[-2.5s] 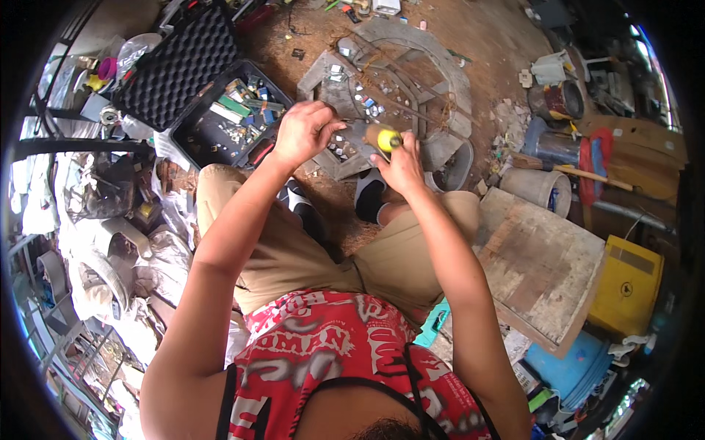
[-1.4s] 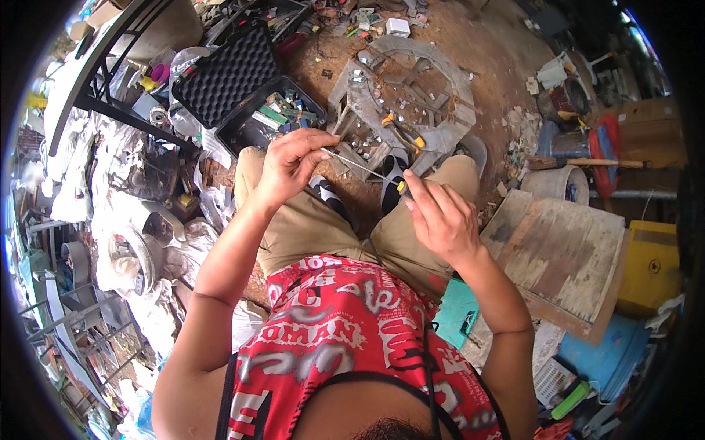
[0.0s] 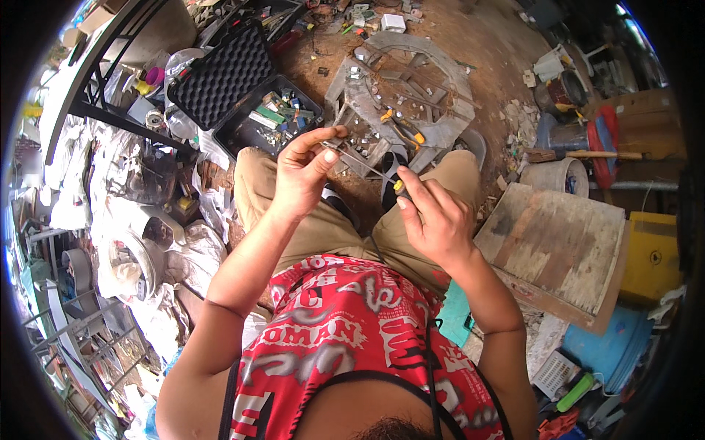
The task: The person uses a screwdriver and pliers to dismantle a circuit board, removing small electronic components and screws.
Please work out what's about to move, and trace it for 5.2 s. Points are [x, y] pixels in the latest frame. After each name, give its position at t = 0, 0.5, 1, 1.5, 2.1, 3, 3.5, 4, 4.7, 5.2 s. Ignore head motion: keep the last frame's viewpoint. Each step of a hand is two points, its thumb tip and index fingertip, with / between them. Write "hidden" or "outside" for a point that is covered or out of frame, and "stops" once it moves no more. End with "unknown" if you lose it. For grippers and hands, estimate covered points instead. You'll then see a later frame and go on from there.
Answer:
yellow and black screwdriver: [399, 186] [405, 188] [399, 187] [390, 187] [421, 177] [404, 170] [422, 170] [460, 156] [423, 168] [421, 165]
small green circuit board with metal plate: [328, 144] [329, 141] [321, 130] [323, 132] [323, 130] [316, 125] [322, 134] [325, 141] [355, 162] [359, 162]
left hand: [333, 157]/[331, 131] [338, 156]/[325, 121] [332, 142]/[314, 106] [337, 139]/[322, 108] [339, 134]/[322, 103] [330, 126]/[311, 100] [335, 132]/[318, 105] [335, 145]/[329, 118] [362, 177]/[359, 149] [363, 178]/[365, 150]
right hand: [405, 199]/[403, 167] [415, 205]/[413, 168] [417, 201]/[411, 166] [403, 200]/[397, 167] [406, 195]/[402, 162] [381, 197]/[378, 165] [390, 196]/[388, 161] [419, 162]/[411, 138] [369, 170]/[376, 159] [370, 166]/[377, 156]

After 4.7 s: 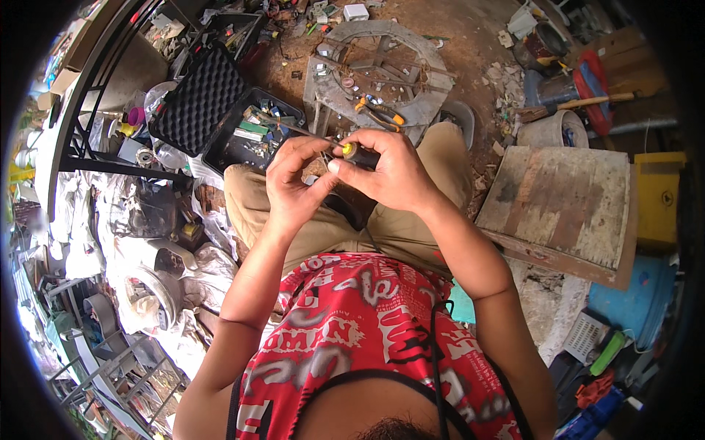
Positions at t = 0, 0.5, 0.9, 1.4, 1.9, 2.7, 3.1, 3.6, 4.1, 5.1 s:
yellow and black screwdriver: [348, 151] [346, 147] [345, 134] [377, 125] [418, 99] [410, 100] stops
orange and black pliers: [372, 110] [372, 110] [372, 110] [372, 110] [372, 110] [363, 95] [334, 142] [331, 146] [341, 150] [362, 170]
small green circuit board with metal plate: [325, 158] [327, 158] [332, 147] [307, 165] [298, 137] [292, 135] [303, 135] [301, 139] [310, 142] [328, 155]
left hand: [336, 171]/[326, 145] [336, 173]/[331, 144] [323, 157]/[326, 134] [301, 172]/[301, 152] [281, 147]/[293, 133] [281, 145]/[283, 124] [295, 145]/[293, 121] [300, 152]/[293, 126] [313, 150]/[305, 126] [322, 161]/[326, 159]
right hand: [336, 163]/[343, 151] [336, 159]/[342, 148] [345, 148]/[352, 131] [377, 138]/[374, 113] [431, 102]/[418, 95] [375, 116]/[382, 109] [379, 167]/[379, 152] [391, 167]/[378, 140] [394, 161]/[384, 149] [421, 192]/[417, 192]

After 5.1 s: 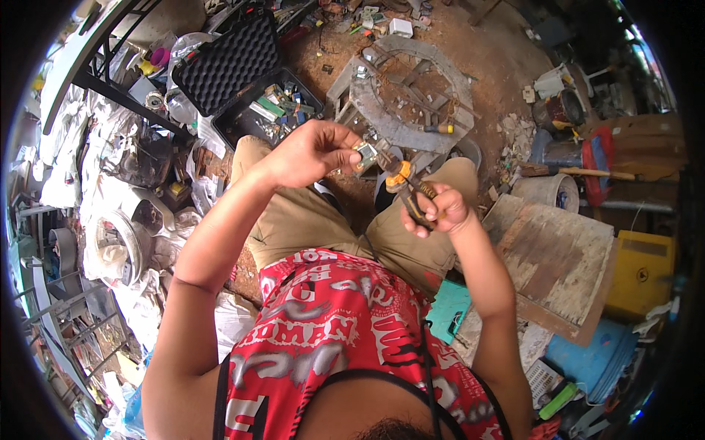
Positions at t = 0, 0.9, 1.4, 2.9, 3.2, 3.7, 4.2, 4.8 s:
orange and black pliers: [402, 179] [429, 154] [424, 125] [401, 119] stops
small green circuit board with metal plate: [366, 155] [338, 161] [352, 152] [491, 142] hidden hidden hidden hidden
small circuit board with white connector: hidden hidden hidden hidden hidden [385, 52] [406, 109] [382, 148]
left hand: [358, 158]/[361, 158] [334, 165]/[332, 158] [348, 157]/[350, 152] [377, 66]/[377, 61] [359, 49]/[352, 49] [384, 53]/[383, 49] [399, 114]/[400, 102] [376, 154]/[378, 143]
right hand: [435, 214]/[432, 213] [431, 188]/[422, 182] [418, 152]/[411, 142] [495, 146]/[499, 146] [486, 183]/[486, 184] [491, 152]/[491, 147] [415, 115]/[418, 103] [395, 155]/[390, 149]

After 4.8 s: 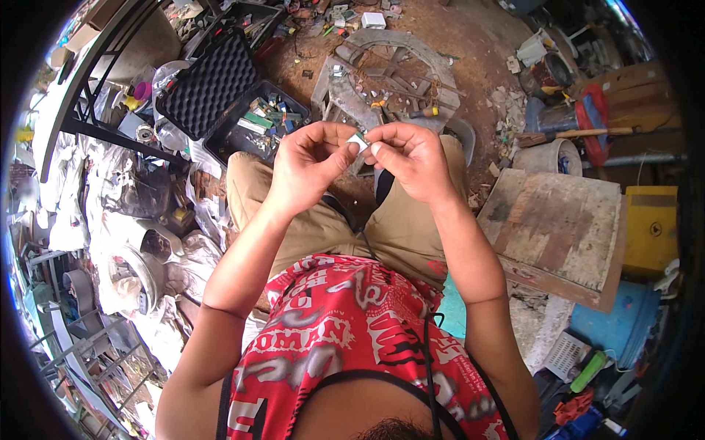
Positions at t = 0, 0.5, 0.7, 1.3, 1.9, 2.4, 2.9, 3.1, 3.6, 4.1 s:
small circuit board with white connector: [358, 142] [358, 149] [357, 151] [349, 149] [343, 152] [336, 155] [342, 155] [345, 158] [333, 141] [314, 121]
left hand: [353, 149]/[353, 137] [352, 154]/[350, 144] [353, 157]/[351, 147] [346, 159]/[346, 145] [340, 160]/[342, 147] [334, 160]/[335, 147] [336, 160]/[336, 147] [336, 163]/[339, 150] [328, 150]/[323, 134] [307, 125]/[304, 118]
right hand: [372, 146]/[366, 141] [370, 153]/[375, 143] [373, 154]/[382, 144] [368, 155]/[375, 143] [364, 155]/[371, 144] [357, 153]/[369, 143] [357, 155]/[368, 145] [359, 157]/[366, 147] [350, 154]/[357, 146] [286, 68]/[292, 62]

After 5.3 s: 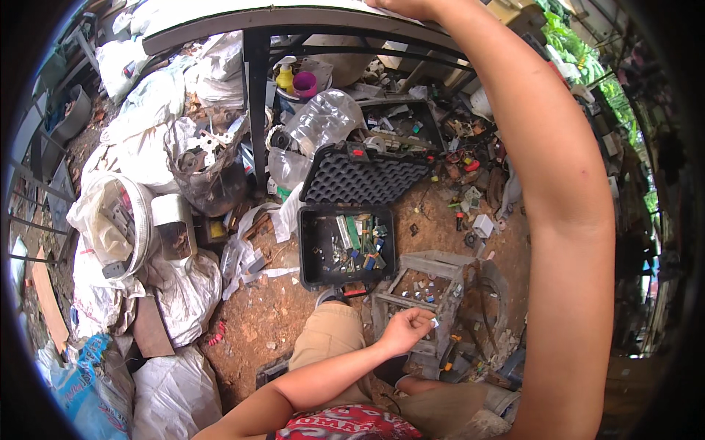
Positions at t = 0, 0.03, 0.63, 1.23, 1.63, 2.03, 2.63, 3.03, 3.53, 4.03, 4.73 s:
yellow and black screwdriver: [456, 333] [456, 333] [456, 333] [456, 333] [456, 333] [457, 349] [481, 355] [468, 342] [466, 337] [467, 333] [467, 327]
small circuit board with white connector: [434, 322] [434, 323] [429, 314] [440, 336] [446, 335] [441, 337] [436, 332] [430, 331] [430, 331] [433, 330] hidden
left hand: [434, 324]/[432, 319] [433, 324]/[432, 319] [428, 317]/[429, 305] [439, 342]/[443, 333] [444, 340]/[443, 336] [444, 339]/[439, 333] [437, 333]/[439, 328] [432, 333]/[434, 327] [433, 332]/[435, 326] [434, 333]/[435, 326] [441, 335]/[438, 328]
right hand: outside outside [487, 165]/[488, 153] [464, 374]/[470, 367] [464, 367]/[480, 356] [466, 356]/[475, 349] [496, 365]/[506, 358] [482, 352]/[493, 343] [479, 348]/[490, 338] [477, 344]/[489, 335] [473, 338]/[490, 329]

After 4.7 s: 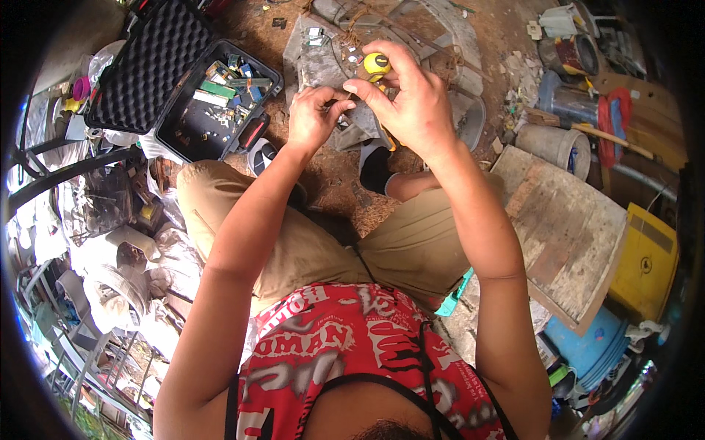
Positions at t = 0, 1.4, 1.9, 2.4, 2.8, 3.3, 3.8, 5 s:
yellow and black screwdriver: [371, 71] [367, 68] [366, 73] [374, 75] [368, 69] [387, 129] [379, 156] [383, 157]
orange and black pliers: [387, 134] [441, 69] [480, 68] [463, 64] [397, 106] [386, 108] stops
left hand: [353, 107]/[341, 100] [356, 104]/[343, 102] [355, 104]/[343, 102] [357, 104]/[346, 101] [348, 105]/[338, 102] [340, 119]/[331, 115] [330, 109]/[331, 92] [334, 104]/[333, 88]
right hand: [349, 86]/[370, 50] [434, 121]/[460, 70] [438, 114]/[467, 59] [441, 116]/[470, 63] [398, 131]/[413, 100] [415, 145]/[412, 91] [410, 175]/[411, 137] [400, 164]/[405, 134]

